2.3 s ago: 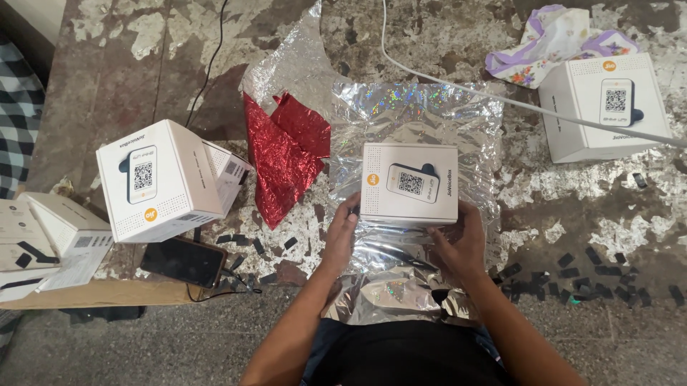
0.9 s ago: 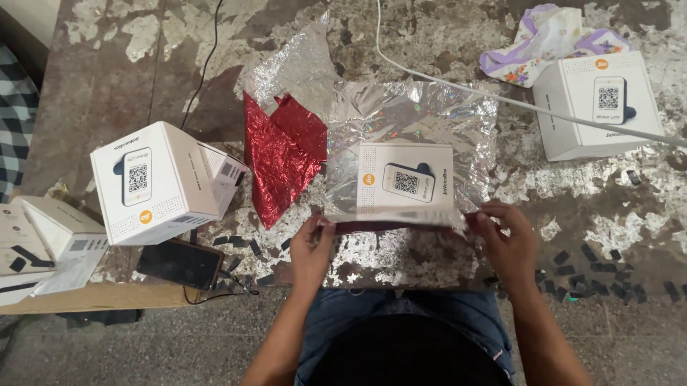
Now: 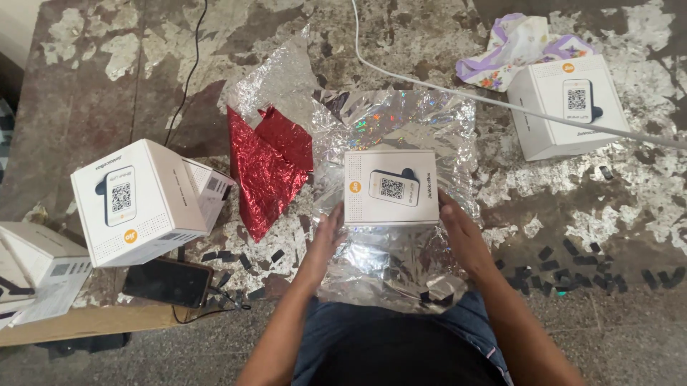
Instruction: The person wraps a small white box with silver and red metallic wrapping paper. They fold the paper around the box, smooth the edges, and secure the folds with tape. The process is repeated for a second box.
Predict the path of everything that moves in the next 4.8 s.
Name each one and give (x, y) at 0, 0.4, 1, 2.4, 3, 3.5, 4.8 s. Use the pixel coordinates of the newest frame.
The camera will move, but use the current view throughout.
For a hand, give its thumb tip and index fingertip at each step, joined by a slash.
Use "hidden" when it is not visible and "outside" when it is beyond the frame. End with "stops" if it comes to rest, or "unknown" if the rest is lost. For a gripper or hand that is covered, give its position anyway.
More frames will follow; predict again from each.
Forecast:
small white box with QR code: (391, 189) (399, 200) (399, 215) (389, 205) stops
silver and red metallic wrapping sheet: (395, 198) (395, 198) (395, 198) (402, 185) (396, 180) stops
left hand: (321, 212)/(338, 201) (334, 237)/(349, 225) (354, 260)/(343, 226) (363, 286)/(355, 241) (384, 249)/(383, 221) (409, 244)/(399, 203) (405, 243)/(397, 202)
right hand: (445, 206)/(439, 191) (450, 222)/(449, 199) (441, 263)/(451, 236) (442, 256)/(442, 245) (435, 224)/(434, 202) (430, 293)/(423, 276) (493, 291)/(488, 271)

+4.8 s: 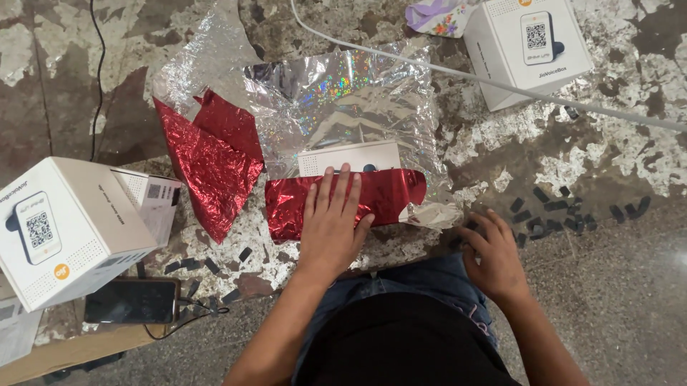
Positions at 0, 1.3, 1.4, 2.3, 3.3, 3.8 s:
silver and red metallic wrapping sheet: (346, 150) (340, 148) (340, 149) (341, 170) stops
small black tape piece: hidden hidden hidden (354, 182) (351, 196) (353, 195)
left hand: (370, 217)/(355, 175) (366, 216)/(340, 174) (366, 217)/(339, 175) (364, 240)/(336, 196) stops
right hand: (466, 247)/(459, 228) (388, 172)/(390, 148) (374, 160)/(375, 130) (363, 182)/(361, 169) (381, 187)/(392, 173) (362, 232)/(356, 193)

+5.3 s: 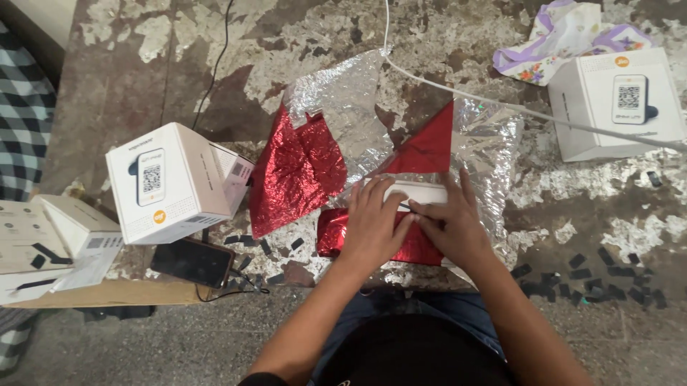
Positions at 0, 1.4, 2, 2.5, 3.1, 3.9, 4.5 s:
small white box with QR code: (408, 207) (422, 195) (431, 193) (445, 192) (456, 195) (471, 199) (474, 199)
silver and red metallic wrapping sheet: (419, 191) (424, 188) (431, 185) (440, 182) (446, 184) (456, 184) (457, 181)
small black tape piece: (413, 213) (431, 207) stops
left hand: (411, 218)/(402, 195) (415, 202)/(408, 178) (422, 218)/(413, 178) (428, 215)/(419, 177) (432, 217)/(424, 175) (433, 201)/(431, 171) (434, 198)/(431, 169)
right hand: (419, 220)/(413, 203) (425, 205)/(433, 176) (421, 204)/(435, 179) (426, 199)/(441, 179) (431, 197)/(445, 177) (437, 196)/(453, 174) (438, 194)/(456, 172)

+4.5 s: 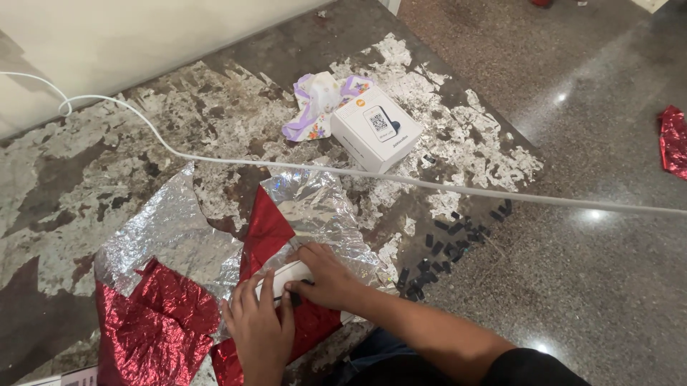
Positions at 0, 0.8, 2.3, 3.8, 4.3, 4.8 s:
small white box with QR code: (284, 292) (286, 291) (284, 291) (275, 293) (268, 301) hidden
silver and red metallic wrapping sheet: (295, 266) (298, 267) (296, 267) (294, 263) (280, 296) (270, 304)
left hand: (287, 293)/(269, 272) (288, 293)/(269, 271) (286, 291)/(268, 271) (225, 282)/(217, 259) (202, 319)/(203, 311) (196, 335)/(203, 329)
right hand: (288, 288)/(290, 261) (292, 285)/(292, 261) (292, 286)/(292, 261) (287, 286)/(289, 258) (285, 283)/(282, 265) (313, 270)/(294, 271)

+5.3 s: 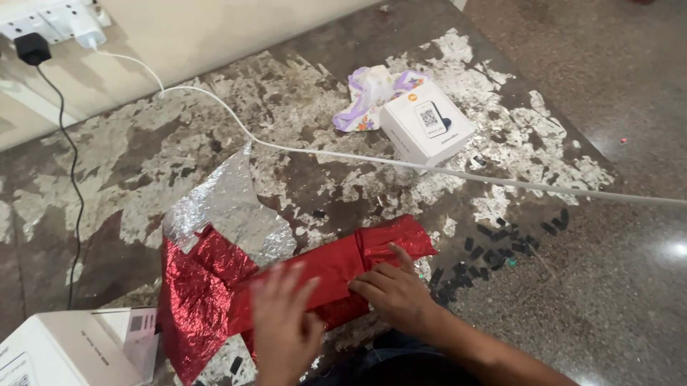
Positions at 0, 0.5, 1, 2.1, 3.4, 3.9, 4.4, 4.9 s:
silver and red metallic wrapping sheet: (322, 279) (328, 282) (326, 266) (360, 232) (351, 232) (357, 233) stops
left hand: (310, 315)/(309, 279) (348, 328)/(332, 272) (333, 313)/(330, 267) (360, 275)/(360, 228) (373, 276)/(363, 230) (367, 278)/(364, 231) (366, 275)/(367, 230) (370, 270)/(364, 230)
right hand: (370, 288)/(354, 284) (360, 304)/(353, 295) (362, 303)/(346, 280) (378, 269)/(369, 247) (405, 260)/(405, 232) (371, 269)/(372, 230) (382, 264)/(379, 243) (457, 245)/(453, 238)

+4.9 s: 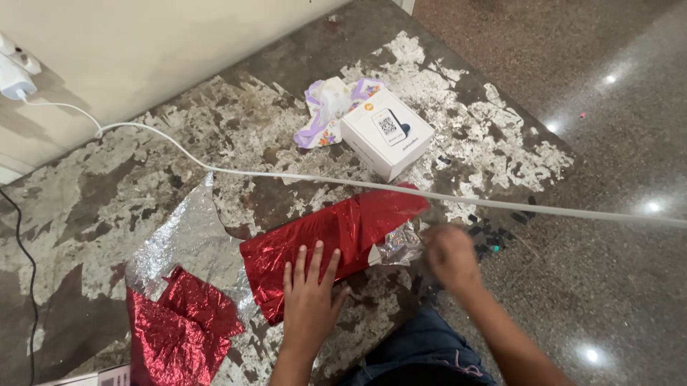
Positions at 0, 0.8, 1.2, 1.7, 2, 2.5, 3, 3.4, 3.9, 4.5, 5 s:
small black tape piece: hidden hidden hidden hidden (501, 239) (521, 226) (410, 222) (326, 243) hidden hidden hidden
right hand: (432, 244)/(426, 238) (459, 235)/(456, 220) (467, 237)/(472, 216) (506, 242)/(519, 234) (509, 236)/(510, 234) (516, 230)/(525, 223) (416, 227)/(416, 208) (342, 253)/(322, 238) (347, 262)/(318, 247) outside (409, 226)/(407, 211)

